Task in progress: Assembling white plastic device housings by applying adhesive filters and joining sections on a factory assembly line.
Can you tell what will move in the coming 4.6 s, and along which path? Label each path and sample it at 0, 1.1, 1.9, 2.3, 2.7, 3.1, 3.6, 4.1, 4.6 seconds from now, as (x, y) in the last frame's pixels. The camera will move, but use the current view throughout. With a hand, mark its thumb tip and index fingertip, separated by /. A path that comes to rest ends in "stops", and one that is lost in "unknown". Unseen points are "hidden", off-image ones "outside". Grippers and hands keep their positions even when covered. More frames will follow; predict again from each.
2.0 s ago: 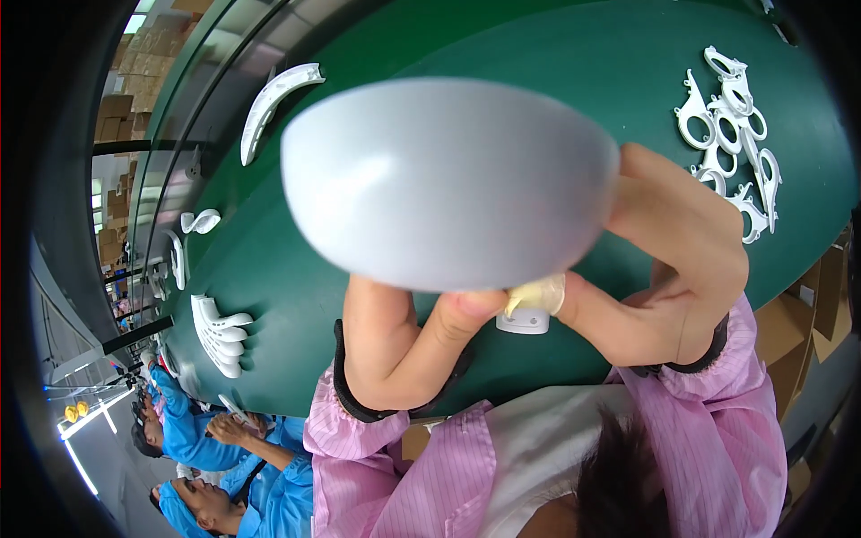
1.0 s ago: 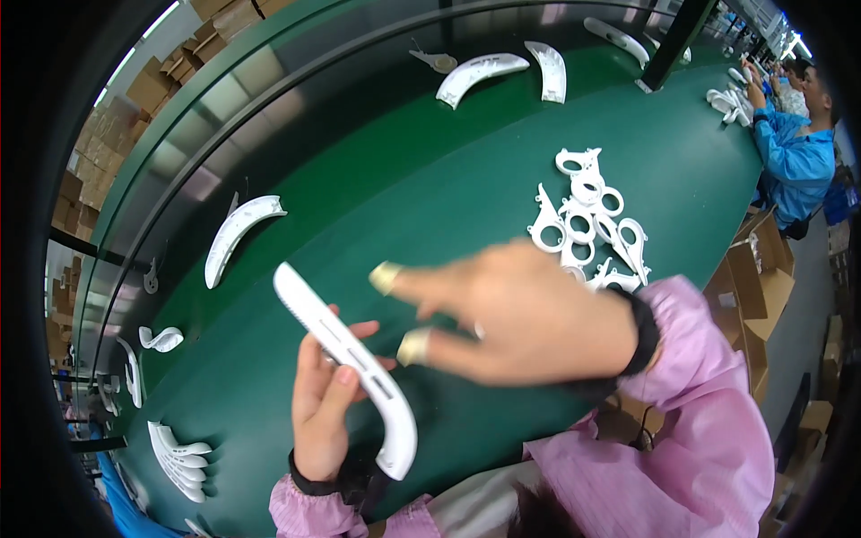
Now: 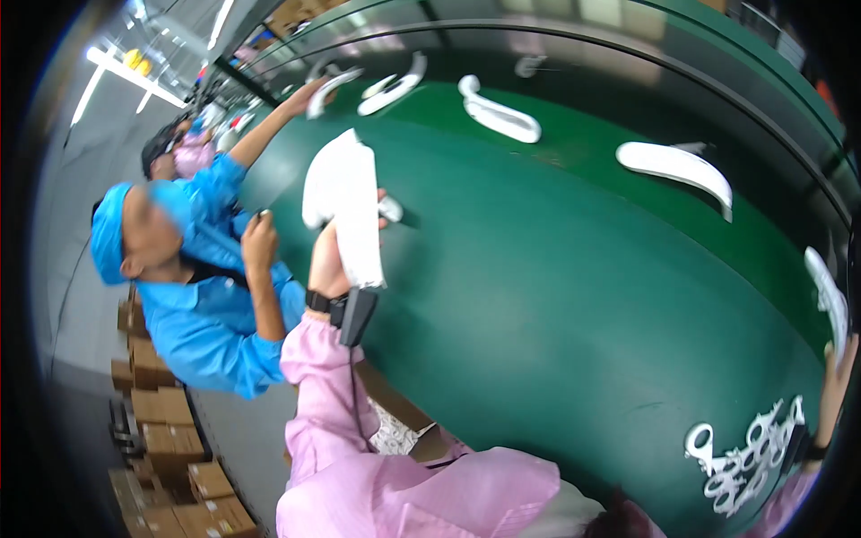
assembled white curved housing: (358, 222) (292, 239) (308, 205) (331, 166) (331, 166) (331, 166) (331, 166) hidden hidden
white slotted housing shell: hidden (730, 270) (730, 270) (730, 270) (730, 270) (730, 270) (730, 270) (730, 270) (707, 258)
white slotted housing shell: hidden (830, 305) (837, 289) (833, 296) (842, 291) (783, 257) (781, 276) (744, 265) (723, 243)
white slotted housing shell: (679, 165) (679, 165) (679, 165) (679, 165) (679, 165) (731, 208) (686, 135) (495, 253) (425, 272)
left hand: (350, 211)/(374, 192) (273, 215)/(299, 207) (316, 238)/(295, 215) (387, 192)/(388, 176) (651, 184)/(659, 155) (695, 220)/(700, 186) (660, 153)/(655, 115) (496, 170)/(509, 194) (438, 204)/(448, 214)

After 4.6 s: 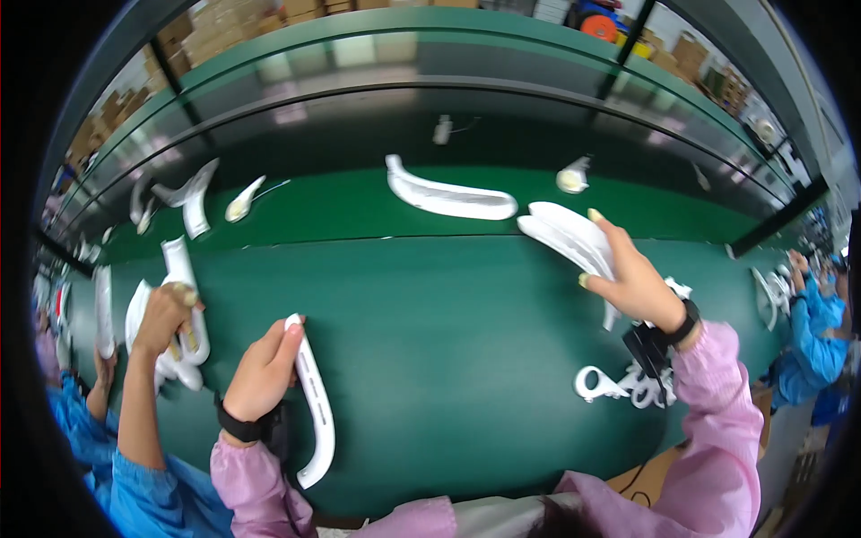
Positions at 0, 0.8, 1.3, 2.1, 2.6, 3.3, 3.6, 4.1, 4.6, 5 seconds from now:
white slotted housing shell: (568, 252) (190, 377) stops
white slotted housing shell: (579, 233) (236, 384) stops
white slotted housing shell: (316, 397) (249, 389) (165, 379) stops
white housing shell with speaker grille: (449, 198) (449, 198) (408, 226) (378, 395) (390, 428) (390, 428) (390, 428) (338, 435) (381, 417) (383, 416)
white plastic ring bracket: (596, 385) (596, 385) (596, 385) (475, 414) (373, 424) (372, 439) (458, 385) (501, 341) (440, 377) (414, 404)
left hand: (293, 323)/(305, 327) (241, 338)/(211, 303) (210, 442)/(171, 366) (318, 409)/(359, 397) (335, 447)/(358, 423) (344, 446)/(390, 422) (354, 446)/(344, 366) (292, 431)/(333, 420) (363, 458)/(341, 435) (367, 460)/(337, 428)
right hand: (590, 283)/(597, 214) (341, 327)/(340, 282) (456, 229)/(443, 218) (502, 410)/(498, 398) (386, 441)/(380, 425) (396, 483)/(377, 465) (451, 425)/(459, 406) (489, 381)/(505, 355) (441, 411)/(443, 394) (434, 415)/(432, 406)

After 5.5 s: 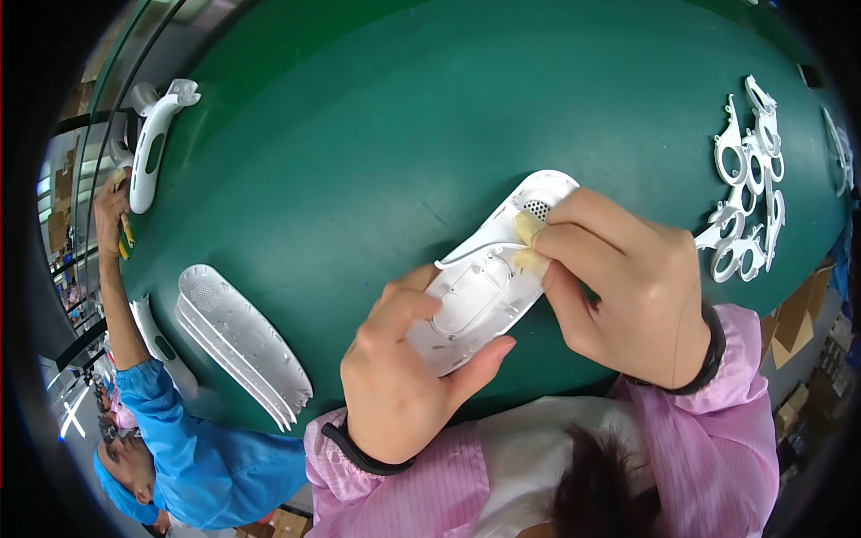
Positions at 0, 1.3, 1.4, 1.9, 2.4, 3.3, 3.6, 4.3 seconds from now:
white housing shell with speaker grille: (487, 276) (414, 173) (419, 147) (208, 45) (218, 29) (389, 263) (408, 307) (415, 328)
white plastic ring bracket: (729, 151) (729, 151) (729, 151) (690, 164) (674, 156) (632, 142) (630, 159) (405, 329)
left hand: (511, 336)/(446, 303) (427, 258)/(396, 164) (423, 231)/(390, 132) (208, 22)/(178, 21) (196, 84)/(181, 75) (417, 322)/(374, 285) (381, 338)/(374, 281) (414, 368)/(372, 315)
right hand: (548, 269)/(549, 240) (722, 167)/(735, 117) (722, 171)/(736, 124) (680, 191)/(690, 140) (663, 180)/(675, 161) (662, 146)/(646, 124) (653, 190)/(655, 158) (470, 336)/(442, 329)

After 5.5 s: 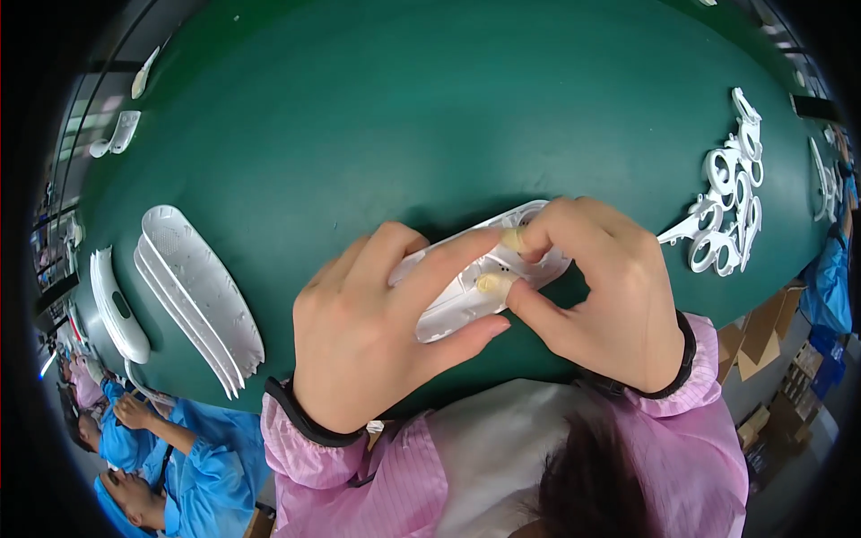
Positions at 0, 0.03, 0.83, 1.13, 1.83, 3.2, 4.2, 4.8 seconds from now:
white housing shell with speaker grille: (478, 273) (477, 274) (468, 278) (463, 279) (320, 262) (215, 406) stops
white plastic ring bracket: (500, 258) (500, 258) (486, 249) (493, 254) (348, 224) hidden hidden hidden
white slotted housing shell: hidden hidden hidden hidden outside (154, 286) (187, 169) (152, 302)
left hand: (476, 320)/(475, 240) (476, 322)/(474, 242) (487, 326)/(443, 203) (482, 321)/(463, 230) (362, 298)/(317, 234) (201, 365)/(137, 343) (202, 333)/(151, 308) (195, 346)/(136, 327)
right hand: (516, 279)/(524, 254) (517, 278)/(523, 251) (510, 270)/(507, 225) (511, 271)/(507, 228) outside (226, 279)/(236, 271) (248, 136)/(238, 135) (183, 103)/(179, 88)

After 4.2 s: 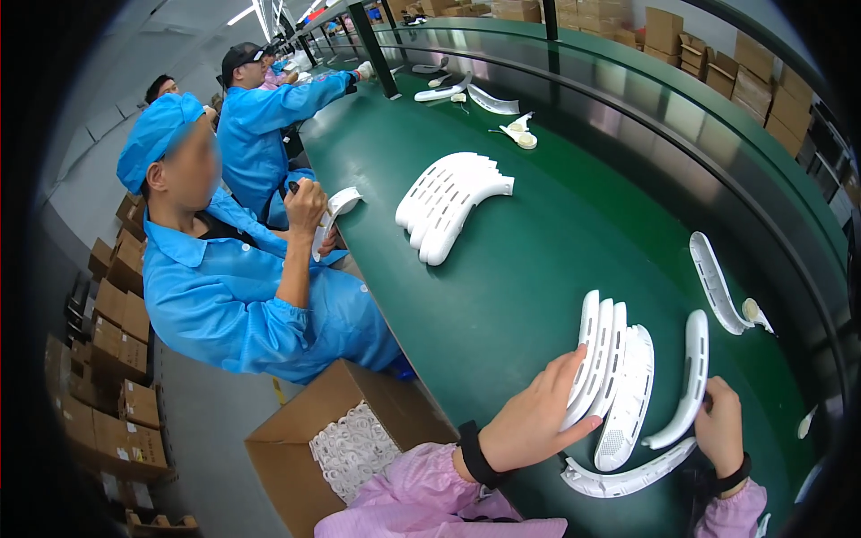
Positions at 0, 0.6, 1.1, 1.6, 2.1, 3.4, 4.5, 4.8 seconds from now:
white housing shell with speaker grille: (628, 480) (628, 480) (642, 452) (658, 490) (679, 504) (670, 496) (679, 496) (671, 496)
white plastic ring bracket: hidden hidden (661, 438) (670, 475) hidden (687, 496) (692, 487) (687, 489)
white slotted housing shell: (691, 379) (616, 368) stops
white housing shell with speaker grille: (714, 282) (725, 283) (705, 328) (636, 381) stops
left hand: (596, 419)/(580, 346) (561, 402)/(564, 328) (588, 492)/(626, 451) (588, 515)/(641, 470) (641, 526)/(696, 468) (639, 518)/(673, 470) (629, 521)/(685, 474) (636, 521)/(683, 482)
right hand: (698, 401)/(695, 392) (706, 340)/(709, 326) (707, 352)/(701, 325) (674, 487)/(694, 442) (678, 498)/(699, 483) (690, 506)/(703, 499) (678, 506)/(693, 499) (651, 530)/(686, 502)

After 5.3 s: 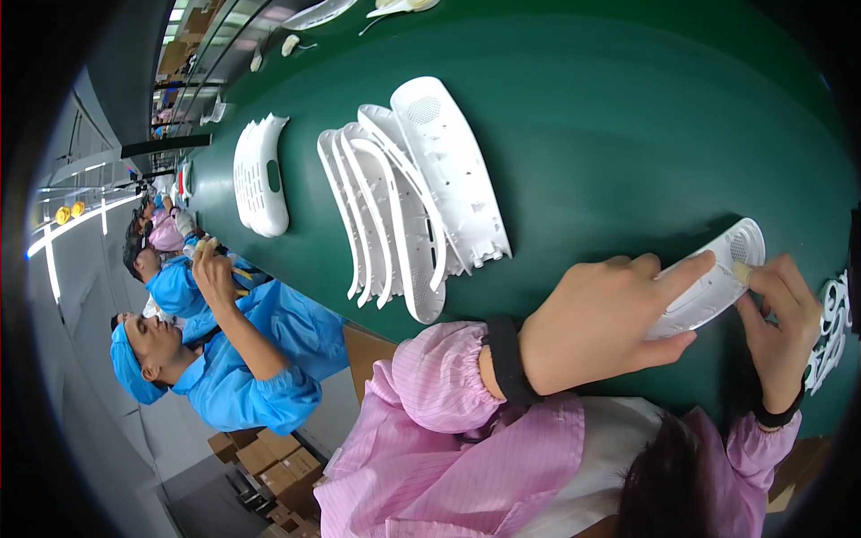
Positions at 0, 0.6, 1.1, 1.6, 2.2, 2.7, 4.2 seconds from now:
white housing shell with speaker grille: (702, 282) (735, 206) hidden hidden hidden hidden hidden
white housing shell with speaker grille: (453, 171) (453, 171) (453, 171) (417, 180) (536, 266) (527, 274) (518, 350)
white plastic ring bracket: hidden hidden (783, 341) (767, 326) (696, 316) (681, 315) (560, 336)
left hand: (675, 335)/(708, 249) (673, 339)/(690, 209) (463, 265)/(510, 203) (380, 215)/(417, 184) (539, 313)/(565, 309) (487, 300)/(523, 307) (469, 373)/(503, 302)
right hand: (741, 289)/(751, 267) (802, 263)/(816, 251) (811, 348)/(817, 312) (791, 329)/(790, 315) (695, 349)/(719, 307) (688, 357)/(701, 351) (580, 384)/(583, 377)

